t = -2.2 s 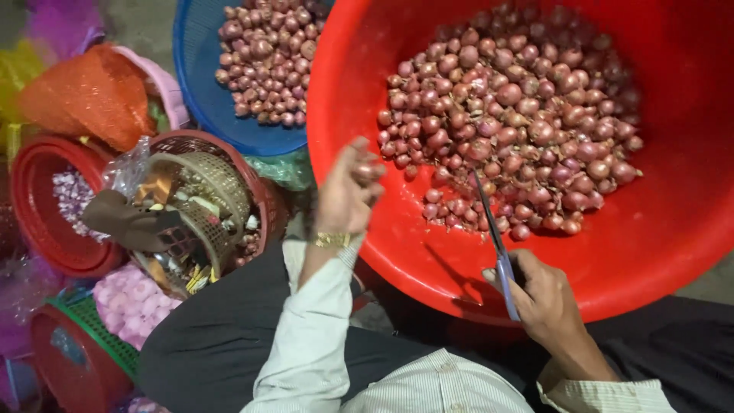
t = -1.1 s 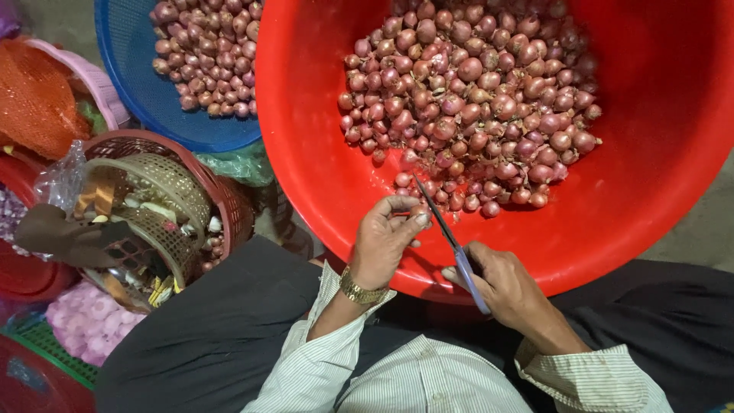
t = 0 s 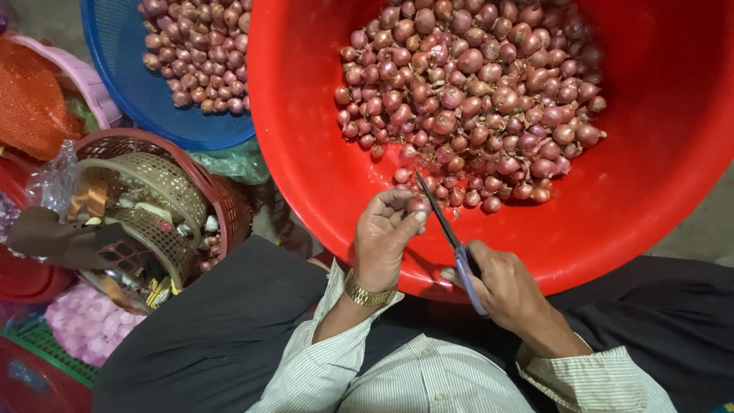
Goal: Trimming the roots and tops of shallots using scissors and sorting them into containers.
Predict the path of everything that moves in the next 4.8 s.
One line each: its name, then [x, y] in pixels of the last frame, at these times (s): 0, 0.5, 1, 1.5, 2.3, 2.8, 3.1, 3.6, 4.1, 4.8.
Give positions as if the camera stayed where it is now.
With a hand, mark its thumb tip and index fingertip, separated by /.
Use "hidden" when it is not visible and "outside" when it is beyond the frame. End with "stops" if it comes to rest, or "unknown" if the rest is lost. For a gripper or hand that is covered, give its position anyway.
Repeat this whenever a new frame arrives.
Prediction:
purple-handled scissors: [458, 248] [456, 240] [459, 248] [453, 241] [460, 244] [492, 229] [486, 221] [489, 218] [466, 243] [455, 249]
small red shallot: hidden hidden hidden hidden hidden hidden hidden hidden [400, 190] [414, 220]
small purple shallot: hidden hidden hidden hidden hidden hidden hidden hidden [379, 204] [391, 220]
left hand: [422, 212]/[407, 193] [404, 204]/[411, 182] [412, 207]/[409, 181] [404, 206]/[405, 184] [401, 199]/[412, 190] [273, 113]/[291, 90] [419, 185]/[415, 171] [416, 203]/[416, 193] [402, 201]/[399, 171] [418, 220]/[413, 203]
right hand: [445, 274]/[465, 272] [435, 285]/[469, 245] [447, 277]/[466, 269] [438, 286]/[470, 243] [451, 276]/[467, 256] [473, 248]/[482, 251] [473, 241]/[481, 248] [473, 240]/[483, 246] [452, 287]/[468, 255] [448, 271]/[465, 278]

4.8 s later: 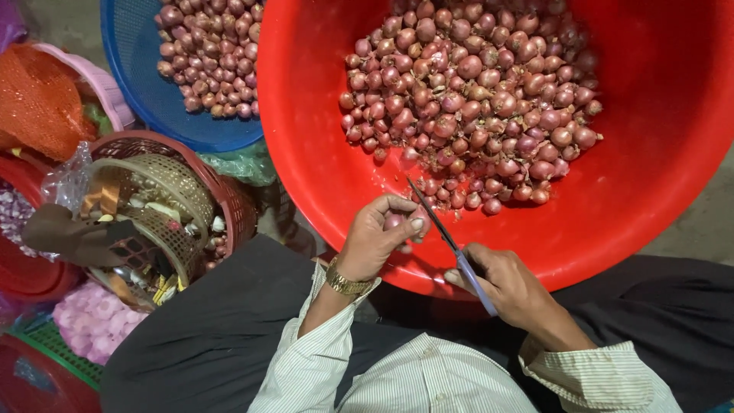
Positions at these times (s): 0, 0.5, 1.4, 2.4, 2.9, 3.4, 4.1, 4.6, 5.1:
purple-handled scissors: [456, 251] [453, 243] [471, 230] [453, 247] [460, 249] [460, 250] [464, 253] [514, 215] [522, 208]
small red shallot: [416, 223] [410, 197] hidden hidden hidden hidden hidden hidden hidden
small purple shallot: [393, 223] [360, 200] [298, 158] [407, 212] [405, 204] [408, 207] [420, 216] [267, 114] hidden
left hand: [420, 222]/[415, 206] [397, 205]/[392, 192] [281, 134]/[291, 112] [409, 222]/[407, 194] [406, 216]/[403, 186] [408, 220]/[402, 187] [416, 227]/[410, 205] [277, 121]/[289, 105] [427, 203]/[424, 199]
right hand: [450, 273]/[467, 280] [436, 290]/[466, 249] [462, 257]/[477, 255] [443, 289]/[462, 254] [449, 282]/[468, 264] [453, 280]/[468, 269] [454, 291]/[465, 265] [509, 232]/[490, 249] [514, 223]/[497, 239]

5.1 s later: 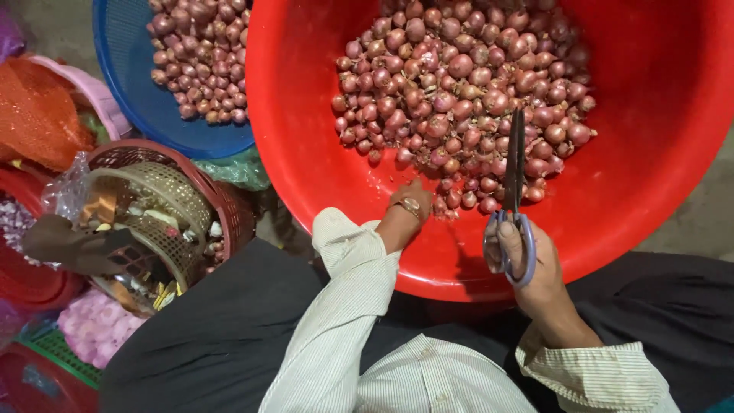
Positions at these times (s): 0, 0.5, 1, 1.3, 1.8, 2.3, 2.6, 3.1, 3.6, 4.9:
purple-handled scissors: [512, 206] [483, 219] [449, 242] [450, 241] [449, 247] [447, 241] [448, 236] [455, 241] [451, 243] [458, 229]
small red shallot: hidden [410, 166] [393, 199] [403, 206] [414, 221] [398, 190] [410, 195] [401, 195] [402, 202] hidden
small red shallot: hidden hidden hidden hidden hidden hidden [385, 204] [379, 204] [379, 205] [304, 158]
left hand: [424, 203]/[421, 199] [406, 163]/[416, 147] [394, 209]/[388, 184] [402, 210]/[402, 189] [409, 218]/[407, 202] [382, 197]/[384, 185] [401, 206]/[397, 180] [394, 204]/[395, 174] [399, 209]/[394, 184] [285, 136]/[285, 115]
right hand: [503, 222]/[488, 239] [466, 250]/[471, 259] [433, 287]/[453, 255] [432, 291]/[454, 256] [440, 275]/[458, 272] [426, 295]/[459, 250] [423, 283]/[465, 244] [445, 277]/[462, 257] [447, 273]/[464, 251] [450, 261]/[466, 253]

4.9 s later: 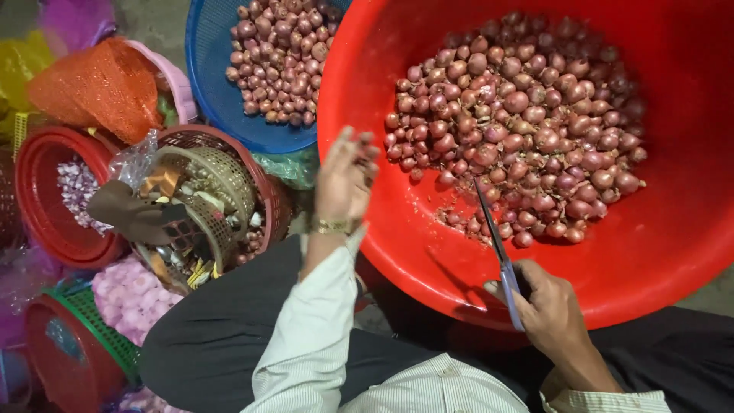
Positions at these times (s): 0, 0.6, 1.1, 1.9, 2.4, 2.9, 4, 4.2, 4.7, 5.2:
purple-handled scissors: [503, 259] [489, 271] [491, 272] [496, 270] [493, 272] [495, 269] [556, 240] [556, 243] [559, 242] [554, 238]
small red shallot: [362, 168] [440, 216] [451, 226] [452, 225] [459, 245] [454, 223] hidden hidden hidden hidden
left hand: [352, 144]/[351, 125] [442, 234]/[443, 201] [456, 242]/[447, 217] [454, 237]/[447, 217] [455, 242]/[455, 229] [454, 236]/[449, 215] [472, 203]/[482, 193] [478, 206]/[476, 197] [511, 237]/[510, 212] [545, 242]/[541, 238]
right hand: [491, 290]/[508, 285] [473, 321]/[496, 279] [487, 299]/[499, 290] [484, 300]/[501, 289] [485, 303]/[501, 286] [477, 317]/[501, 282] [547, 256]/[532, 271] [540, 256]/[532, 277] [537, 258]/[534, 279] [532, 258]/[530, 272]

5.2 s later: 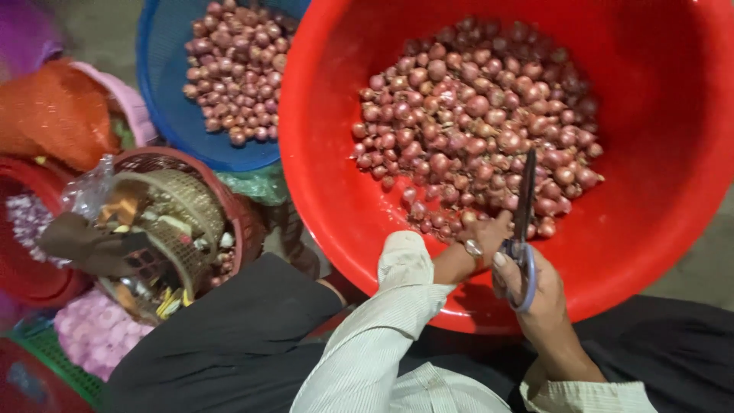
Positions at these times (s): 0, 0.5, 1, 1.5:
purple-handled scissors: [520, 237] [528, 239] [469, 267] [464, 270]
small purple shallot: hidden [489, 216] [417, 212] [421, 227]
left hand: [516, 239]/[512, 235] [489, 225]/[496, 218] [415, 227]/[414, 195] [418, 241]/[416, 211]
right hand: [500, 259]/[500, 273] [503, 260]/[505, 277] [456, 315]/[474, 274] [456, 304]/[475, 286]

